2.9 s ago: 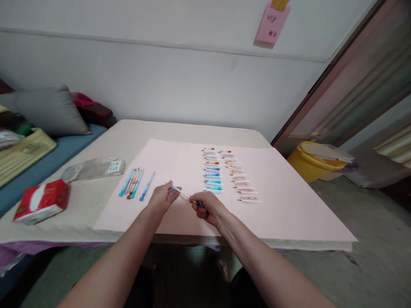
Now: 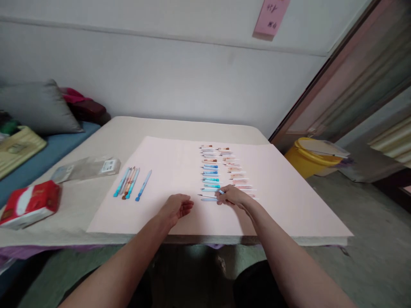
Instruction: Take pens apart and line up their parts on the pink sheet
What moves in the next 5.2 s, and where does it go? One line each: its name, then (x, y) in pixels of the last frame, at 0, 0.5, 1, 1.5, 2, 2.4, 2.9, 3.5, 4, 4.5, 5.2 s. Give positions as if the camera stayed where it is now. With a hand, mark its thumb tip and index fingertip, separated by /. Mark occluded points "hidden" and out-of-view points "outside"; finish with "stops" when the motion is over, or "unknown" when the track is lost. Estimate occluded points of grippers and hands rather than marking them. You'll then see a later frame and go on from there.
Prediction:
dark blue pen barrel: (221, 192) (224, 193) (214, 191) (211, 197) (208, 196) (208, 196) (209, 193) (206, 188) (206, 188) (211, 190) (215, 192)
left hand: (190, 197)/(190, 198) (191, 196)/(190, 198) (204, 212)/(208, 213) (214, 229)/(218, 220) (216, 228)/(218, 219) (192, 191)/(195, 194) (197, 189)/(197, 190) (204, 182)/(201, 184) (205, 183)/(203, 182) (205, 183)/(203, 183) (205, 193)/(209, 191)
right hand: (221, 200)/(219, 200) (225, 200)/(224, 200) (214, 195)/(212, 195) (213, 201)/(211, 202) (210, 200)/(205, 197) (212, 199)/(206, 198) (213, 198)/(209, 198) (207, 192)/(204, 192) (206, 191)/(205, 192) (218, 192)/(213, 190) (223, 195)/(218, 194)

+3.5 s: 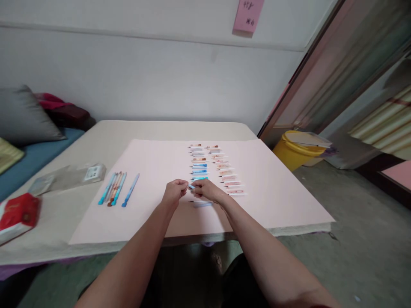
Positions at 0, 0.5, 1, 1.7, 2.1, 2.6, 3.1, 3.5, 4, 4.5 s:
dark blue pen barrel: (193, 188) (192, 188) (198, 189) (202, 191) (203, 192) stops
left hand: (190, 183)/(188, 184) (191, 183)/(190, 182) (191, 183)/(190, 183) (193, 193)/(197, 191) (193, 192)/(197, 191) (193, 196)/(196, 196) (196, 209)/(196, 195) (196, 201)/(196, 198) (196, 201)/(196, 197) (192, 202)/(194, 196)
right hand: (195, 192)/(191, 193) (193, 192)/(192, 192) (205, 192)/(201, 190) (211, 194)/(207, 193) (212, 194)/(207, 193) (213, 196)/(207, 195) (214, 205)/(211, 192) (212, 197)/(209, 194) (213, 194)/(211, 191) (225, 192)/(221, 187)

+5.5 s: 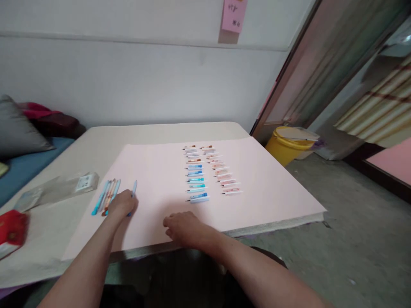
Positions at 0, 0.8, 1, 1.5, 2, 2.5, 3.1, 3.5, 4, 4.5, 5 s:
dark blue pen barrel: (130, 210) (162, 209) (158, 212) (163, 213) (156, 217) stops
pale blue pen front section: (135, 187) (148, 190) (145, 194) (150, 192) (145, 195) (141, 195) (143, 192) (143, 193) (140, 192) stops
left hand: (135, 199)/(134, 200) (146, 185)/(148, 182) (139, 184)/(143, 180) (147, 184)/(150, 182) (145, 184)/(148, 183) (147, 185)/(151, 190) (148, 188)/(153, 182) (148, 187)/(153, 185) (148, 187)/(150, 188) (146, 186)/(145, 187) (146, 186)/(145, 189)
right hand: (168, 231)/(166, 229) (156, 207)/(154, 203) (153, 207)/(151, 207) (157, 199)/(155, 202) (153, 200)/(152, 204) (151, 197)/(151, 204) (153, 196)/(153, 203) (154, 195)/(153, 202) (152, 197)/(152, 204) (154, 200)/(153, 204) (154, 202)/(154, 204)

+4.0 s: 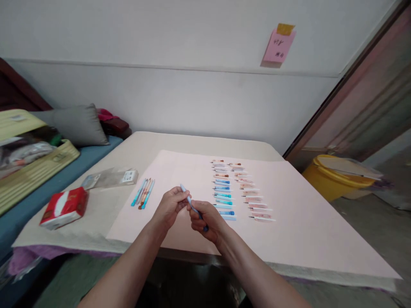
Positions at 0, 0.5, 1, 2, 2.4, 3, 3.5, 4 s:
pale blue pen front section: (186, 194) (184, 193) (184, 194) (178, 191) (174, 192) (175, 190) (174, 192) (175, 195)
left hand: (188, 191)/(189, 193) (186, 190)/(185, 191) (186, 190)/(184, 193) (182, 190)/(180, 192) (176, 191)/(174, 190) (178, 191)/(178, 191) (175, 192)/(173, 190) (175, 193)/(175, 192)
right hand: (191, 201)/(191, 208) (192, 204)/(191, 208) (192, 206)/(191, 208) (194, 212)/(193, 213) (195, 211)/(193, 215) stops

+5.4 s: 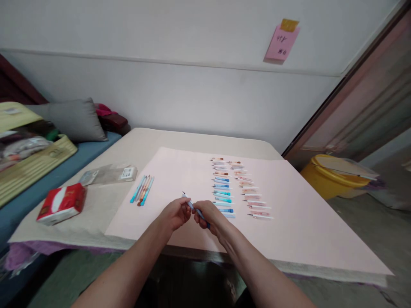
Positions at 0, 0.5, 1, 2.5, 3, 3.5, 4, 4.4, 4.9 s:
dark blue pen barrel: (202, 216) (202, 217) (200, 208) (200, 164) (202, 156) (198, 157) stops
pale blue pen front section: (189, 204) (181, 200) (180, 198) (172, 172) (176, 161) (181, 162) (170, 163) (161, 167) (156, 173)
white pen refill: (188, 199) (183, 199) (182, 197) (173, 169) (177, 159) (182, 159) (171, 161) (163, 165) (156, 171)
left hand: (191, 200)/(190, 201) (183, 194)/(179, 195) (183, 193)/(179, 193) (180, 183)/(176, 185) (181, 183)/(179, 185) (184, 184)/(183, 185) (179, 181)/(178, 183) (178, 183)/(177, 183) (179, 191)/(175, 189)
right hand: (195, 207)/(192, 211) (195, 200)/(192, 208) (200, 197)/(199, 195) (199, 164)/(198, 163) (201, 157)/(199, 157) (199, 158)/(196, 157) (187, 169)/(185, 171) (179, 188)/(177, 184) (176, 196)/(177, 193)

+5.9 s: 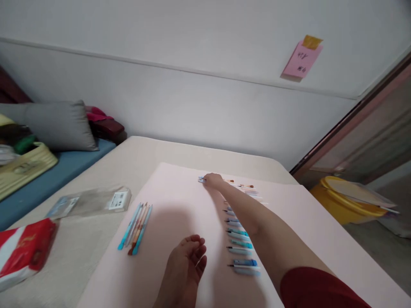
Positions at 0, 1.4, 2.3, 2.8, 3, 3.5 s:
turquoise pen: (143, 230) (143, 230) (143, 230) (147, 235) (151, 236) (205, 279)
left hand: (199, 244)/(196, 238) (197, 245)/(194, 240) (190, 246)/(188, 242) (185, 249)/(183, 243) (182, 248)/(180, 243) (176, 243)/(172, 240)
right hand: (205, 183)/(207, 181) (203, 182)/(206, 181) (152, 219)/(157, 219) (151, 225)/(156, 221) (149, 232)/(152, 226) (201, 266)/(202, 267)

